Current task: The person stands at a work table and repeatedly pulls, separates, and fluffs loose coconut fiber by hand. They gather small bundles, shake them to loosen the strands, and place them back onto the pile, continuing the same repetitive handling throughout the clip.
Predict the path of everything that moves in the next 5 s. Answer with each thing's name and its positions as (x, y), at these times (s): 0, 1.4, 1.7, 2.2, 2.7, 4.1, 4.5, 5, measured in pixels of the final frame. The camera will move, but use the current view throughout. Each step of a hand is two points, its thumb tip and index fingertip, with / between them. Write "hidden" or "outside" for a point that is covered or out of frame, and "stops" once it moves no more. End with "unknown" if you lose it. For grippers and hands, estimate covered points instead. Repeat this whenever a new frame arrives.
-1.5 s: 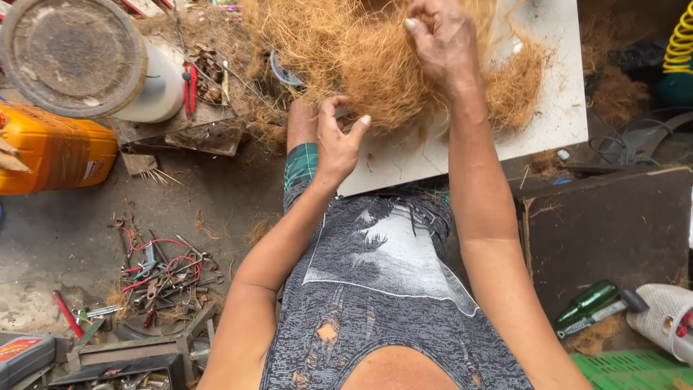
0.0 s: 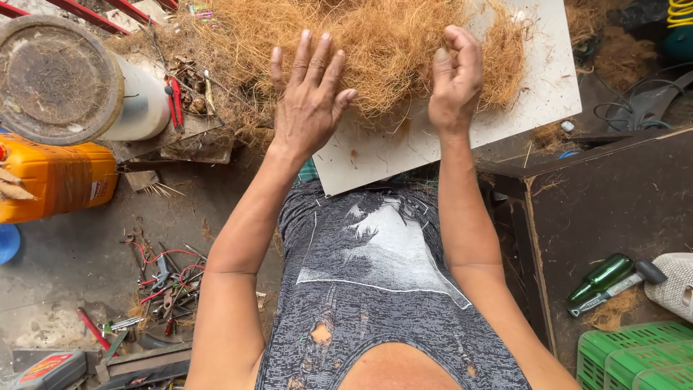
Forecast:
left hand: (357, 91)/(343, 46) (407, 85)/(416, 52) (416, 86)/(422, 44) (414, 98)/(415, 53) (310, 61)/(316, 50) (315, 67)/(312, 61) (316, 50)/(315, 44) (306, 49)/(311, 48)
right hand: (445, 51)/(447, 30) (457, 48)/(457, 45) (440, 46)/(439, 53) outside/(564, 1) (616, 77)/(607, 93) (343, 63)/(343, 45) (339, 66)/(335, 50) (339, 66)/(333, 48)

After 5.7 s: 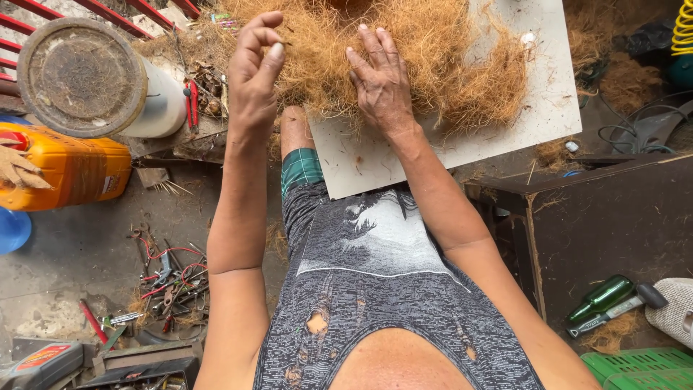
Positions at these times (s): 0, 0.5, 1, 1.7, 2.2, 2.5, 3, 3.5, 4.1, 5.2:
left hand: (281, 48)/(285, 48) (317, 55)/(309, 49) (398, 123)/(398, 98) (394, 80)/(389, 39) (384, 84)/(372, 41) (380, 92)/(373, 56) (276, 22)/(271, 25) (277, 24)/(274, 29) (162, 89)/(136, 59) (381, 101)/(374, 57)
right hand: (350, 71)/(347, 49) (386, 48)/(382, 44) (440, 99)/(439, 105) (406, 48)/(408, 54) (413, 17)/(414, 33) (422, 18)/(424, 11) (300, 60)/(293, 22) (298, 62)/(293, 25) (353, 49)/(359, 4) (392, 90)/(400, 57)

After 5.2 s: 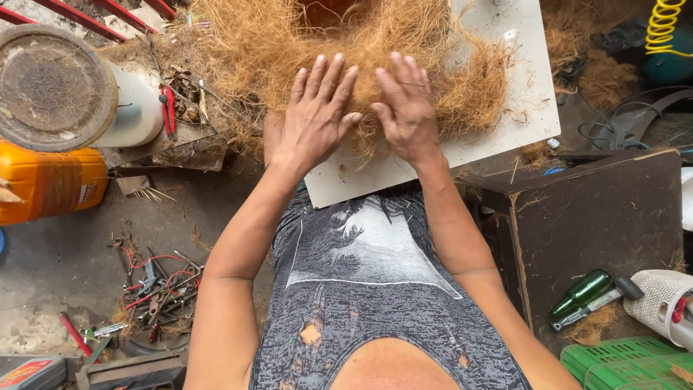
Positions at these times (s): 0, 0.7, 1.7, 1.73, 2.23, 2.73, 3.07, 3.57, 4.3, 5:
small bundle of brown coconut fiber: (473, 92) (473, 92) (473, 92) (473, 92) (491, 88) (492, 100) (479, 97) (505, 70) (650, 70) (484, 75)
left hand: (360, 113)/(352, 67) (390, 121)/(393, 81) (444, 170)/(466, 140) (444, 158)/(467, 128) (482, 145)/(495, 127) (443, 147)/(487, 139) (449, 146)/(467, 135) (482, 112)/(482, 64) (450, 106)/(429, 111) (466, 92)/(463, 91)
right hand: (372, 100)/(378, 68) (387, 148)/(390, 144) (490, 104)/(542, 79) (488, 106)/(537, 80) (497, 120)/(505, 101) (535, 111)/(553, 85) (480, 92)/(453, 95) (545, 74)/(547, 62) outside (529, 77)/(526, 77)

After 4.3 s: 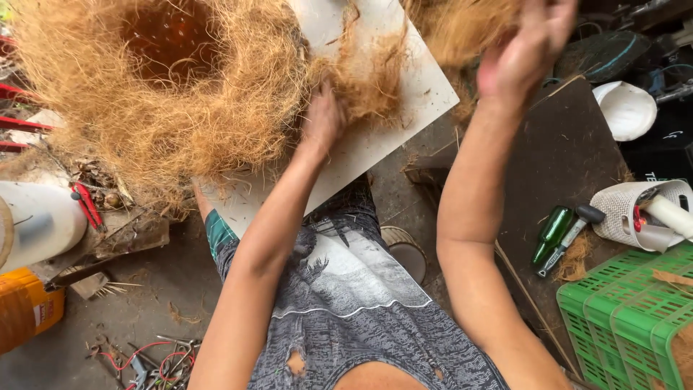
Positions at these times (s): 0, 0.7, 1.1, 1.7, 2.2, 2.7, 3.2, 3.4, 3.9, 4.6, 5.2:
small bundle of brown coconut fiber: (460, 26) (311, 81) (325, 79) (414, 41) (245, 97) (237, 113) (228, 106) (226, 81) (211, 61) (205, 62) (218, 88)
left hand: (338, 110)/(321, 121) (291, 104)/(289, 103) (288, 112)/(290, 109) (311, 178)/(303, 163) (248, 132)/(250, 117) (191, 125)/(197, 129) (154, 102)/(170, 125) (213, 109)/(202, 92) (169, 93)/(150, 83) (191, 106)/(155, 88) (208, 109)/(191, 102)
right hand: outside (334, 72)/(338, 72) (351, 70)/(358, 70) (447, 30)/(440, 33) (268, 103)/(276, 101) (266, 88)/(267, 94) (254, 51)/(262, 71) (243, 52)/(247, 70) (216, 95)/(271, 49) (220, 106)/(221, 87) (229, 82)/(229, 65)

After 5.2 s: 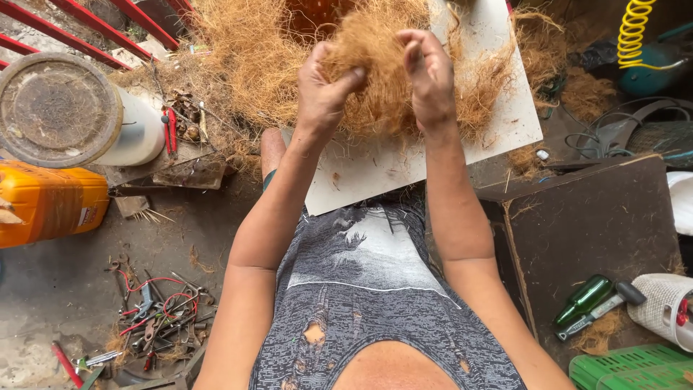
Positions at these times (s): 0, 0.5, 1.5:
small bundle of brown coconut fiber: (374, 54) (384, 69) (375, 55)
left hand: (363, 69)/(351, 58) (355, 72)/(337, 54) (371, 69)/(349, 44)
right hand: (412, 47)/(395, 36) (420, 38)/(416, 49) (383, 72)/(393, 64)

